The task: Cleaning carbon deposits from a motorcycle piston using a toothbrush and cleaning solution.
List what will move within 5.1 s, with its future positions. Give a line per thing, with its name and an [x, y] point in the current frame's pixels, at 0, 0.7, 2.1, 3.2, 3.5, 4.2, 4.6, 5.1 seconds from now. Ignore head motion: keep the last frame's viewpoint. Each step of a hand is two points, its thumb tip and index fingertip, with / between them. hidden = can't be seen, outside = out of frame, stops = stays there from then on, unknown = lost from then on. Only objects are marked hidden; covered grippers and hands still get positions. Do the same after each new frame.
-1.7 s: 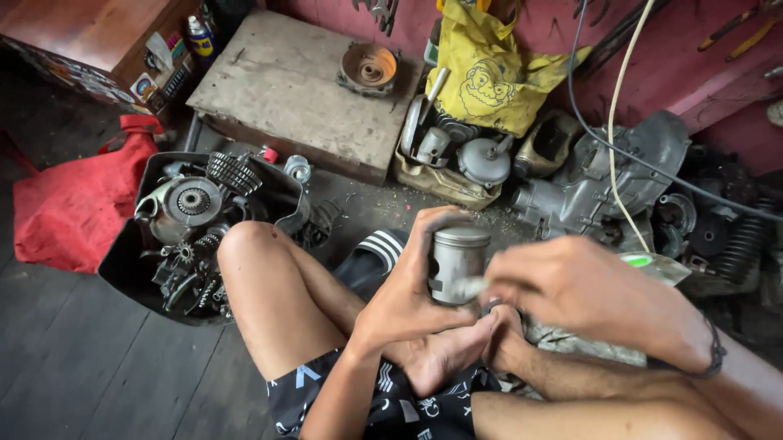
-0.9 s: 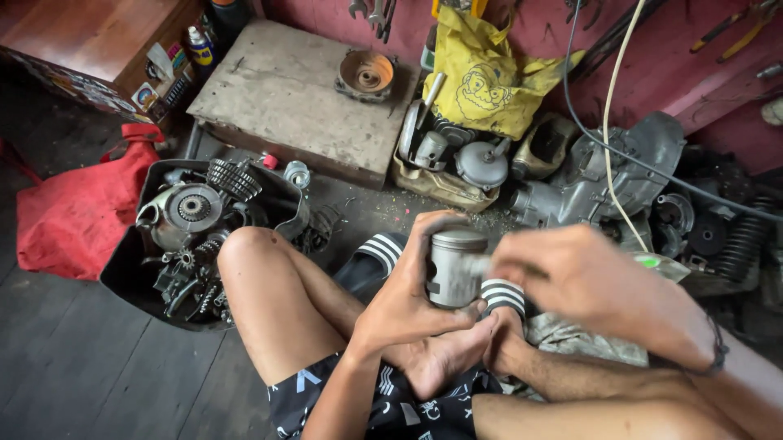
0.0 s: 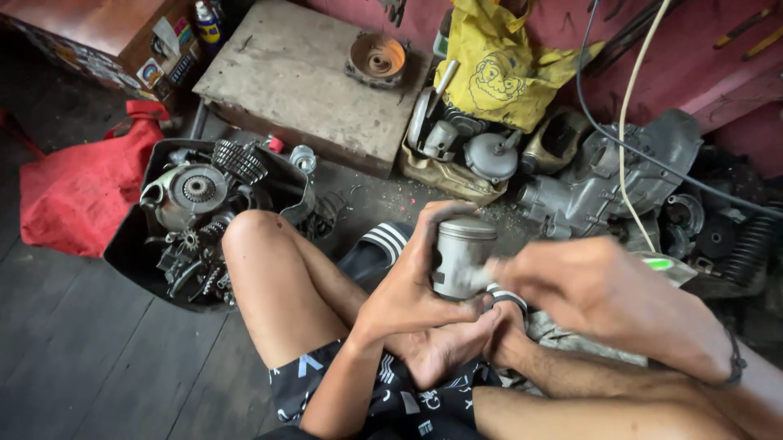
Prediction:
green and white toothbrush: [560, 271] [566, 252] [550, 278] [570, 256] [571, 269] [576, 259] [558, 283] [561, 279]
right hand: [522, 298]/[507, 283] [521, 275]/[507, 259] [516, 315]/[482, 290] [531, 286]/[508, 257] [530, 301]/[494, 264] [533, 281]/[501, 253] [521, 315]/[489, 291] [529, 318]/[484, 286]

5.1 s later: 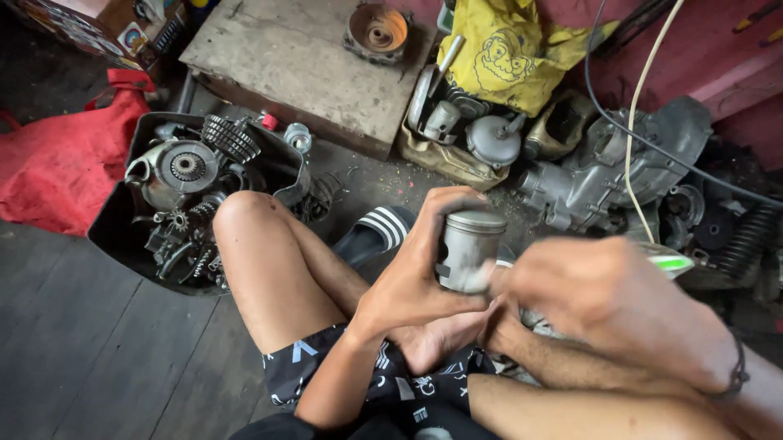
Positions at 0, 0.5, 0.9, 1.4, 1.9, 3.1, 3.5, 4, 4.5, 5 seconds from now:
silver motorcycle piston: [470, 252] [465, 250] [464, 252] [463, 251] [463, 252] [464, 248] [460, 246] [457, 242] stops
green and white toothbrush: [573, 271] [576, 267] [582, 249] [581, 253] [583, 256] [568, 273] [575, 256] [574, 246] [575, 253] [573, 244]
left hand: [485, 303]/[480, 199] [485, 295]/[477, 198] [485, 301]/[476, 201] [484, 304]/[473, 201] [481, 302]/[472, 202] [481, 310]/[472, 198] [455, 289]/[471, 193] [443, 283]/[466, 188] [443, 282]/[466, 188] [450, 268]/[469, 178]
right hand: [536, 310]/[492, 276] [533, 302]/[497, 274] [539, 282]/[507, 249] [541, 284]/[510, 253] [535, 284]/[510, 256] [512, 315]/[509, 294] [530, 278]/[525, 274] [534, 263]/[513, 251] [527, 267]/[519, 258] [530, 254]/[521, 240]

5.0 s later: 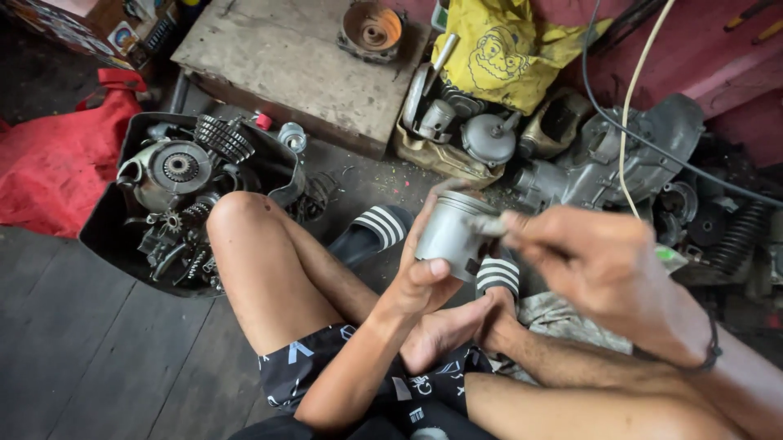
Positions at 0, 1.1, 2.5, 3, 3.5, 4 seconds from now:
silver motorcycle piston: [456, 235] [456, 220] [445, 216] [450, 214] [447, 214] [456, 226]
green and white toothbrush: [569, 241] [550, 255] [570, 231] [585, 229] [584, 236] [575, 241]
left hand: [446, 266]/[465, 177] [460, 267]/[453, 164] [456, 265]/[440, 163] [459, 264]/[441, 158] [456, 263]/[437, 155] [465, 277]/[450, 167]
right hand: [526, 251]/[517, 237] [508, 283]/[485, 247] [527, 242]/[516, 214] [534, 244]/[521, 227] [536, 251]/[523, 233] [526, 254]/[524, 242]

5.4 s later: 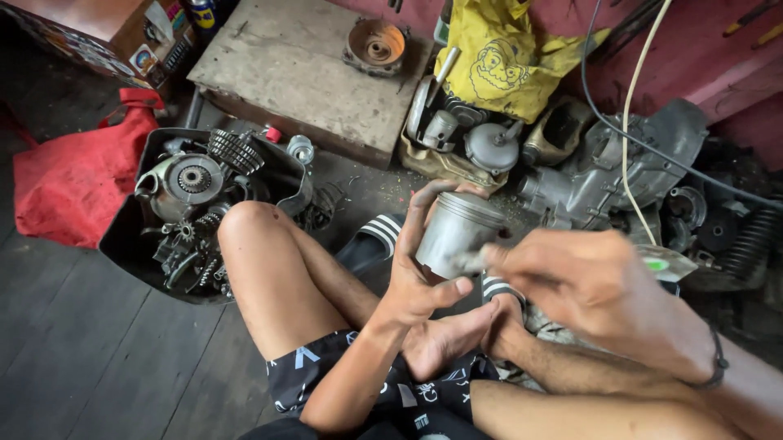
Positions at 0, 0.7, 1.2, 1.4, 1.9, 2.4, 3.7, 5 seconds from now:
silver motorcycle piston: [460, 236] [459, 235] [456, 235] [456, 233] [453, 231] [452, 230] [458, 231] [410, 202]
green and white toothbrush: [557, 263] [571, 244] [570, 247] [569, 240] [571, 239] [571, 243] [551, 249] [506, 222]
left hand: [472, 286]/[454, 182] [472, 285]/[452, 179] [471, 283]/[450, 179] [469, 282]/[448, 177] [461, 278]/[446, 175] [461, 279]/[446, 175] [467, 279]/[451, 180] [415, 248]/[394, 149]
right hand: [514, 289]/[490, 265] [528, 259]/[519, 247] [525, 259]/[517, 248] [526, 255]/[517, 236] [528, 251]/[523, 238] [528, 262]/[517, 251] [509, 266]/[496, 254] [512, 253]/[464, 205]

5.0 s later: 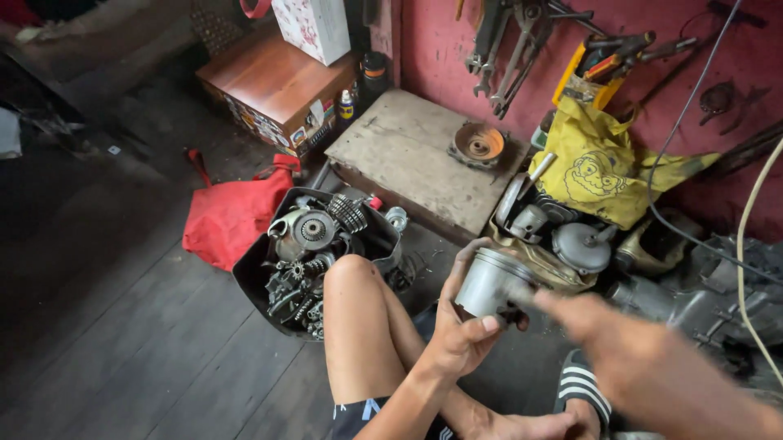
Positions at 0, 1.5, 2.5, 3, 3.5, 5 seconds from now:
silver motorcycle piston: [495, 286] [490, 295] [475, 286] [486, 296] [488, 307] [504, 314]
green and white toothbrush: [587, 324] [566, 352] [586, 331] [564, 338] [557, 355] [592, 332]
left hand: [495, 327]/[488, 239] [491, 342]/[489, 253] [476, 319]/[475, 245] [488, 331]/[487, 258] [488, 341]/[493, 271] [517, 359]/[499, 266]
right hand: [592, 357]/[546, 299] [581, 378]/[548, 353] [582, 363]/[559, 327] [533, 374]/[528, 339] [531, 396]/[511, 342] [598, 370]/[552, 310]

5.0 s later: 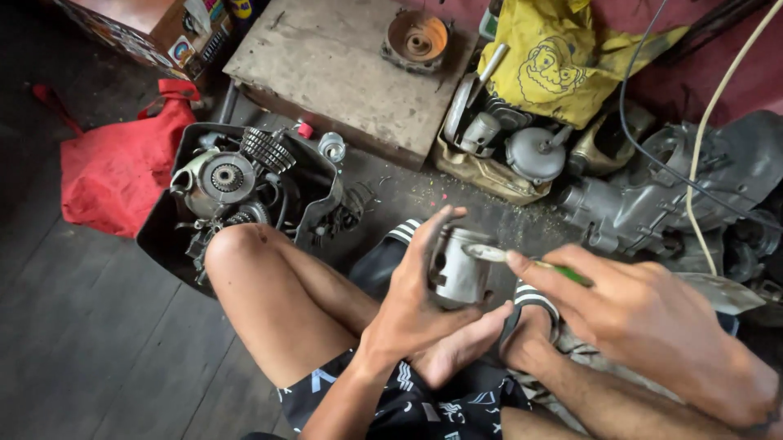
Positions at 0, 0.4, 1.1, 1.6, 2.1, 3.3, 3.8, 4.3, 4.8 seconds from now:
silver motorcycle piston: [464, 266] [461, 274] [450, 264] [447, 262] [446, 262] [472, 231] [465, 232] [470, 238] [469, 240]
green and white toothbrush: [564, 273] [545, 293] [542, 272] [551, 258] [551, 258] [583, 255] [565, 285] [569, 280] [574, 243]
left hand: [482, 312]/[452, 211] [481, 317]/[459, 222] [475, 306]/[443, 213] [462, 307]/[443, 210] [464, 306]/[442, 210] [494, 284]/[467, 170] [491, 284]/[464, 171] [488, 285]/[461, 180] [488, 285]/[467, 181]
right hand: [570, 310]/[519, 255] [515, 347]/[485, 283] [549, 306]/[492, 263] [549, 295]/[503, 247] [549, 293]/[499, 245] [586, 282]/[527, 239] [568, 315]/[518, 283] [564, 321]/[512, 286] [564, 277]/[528, 231]

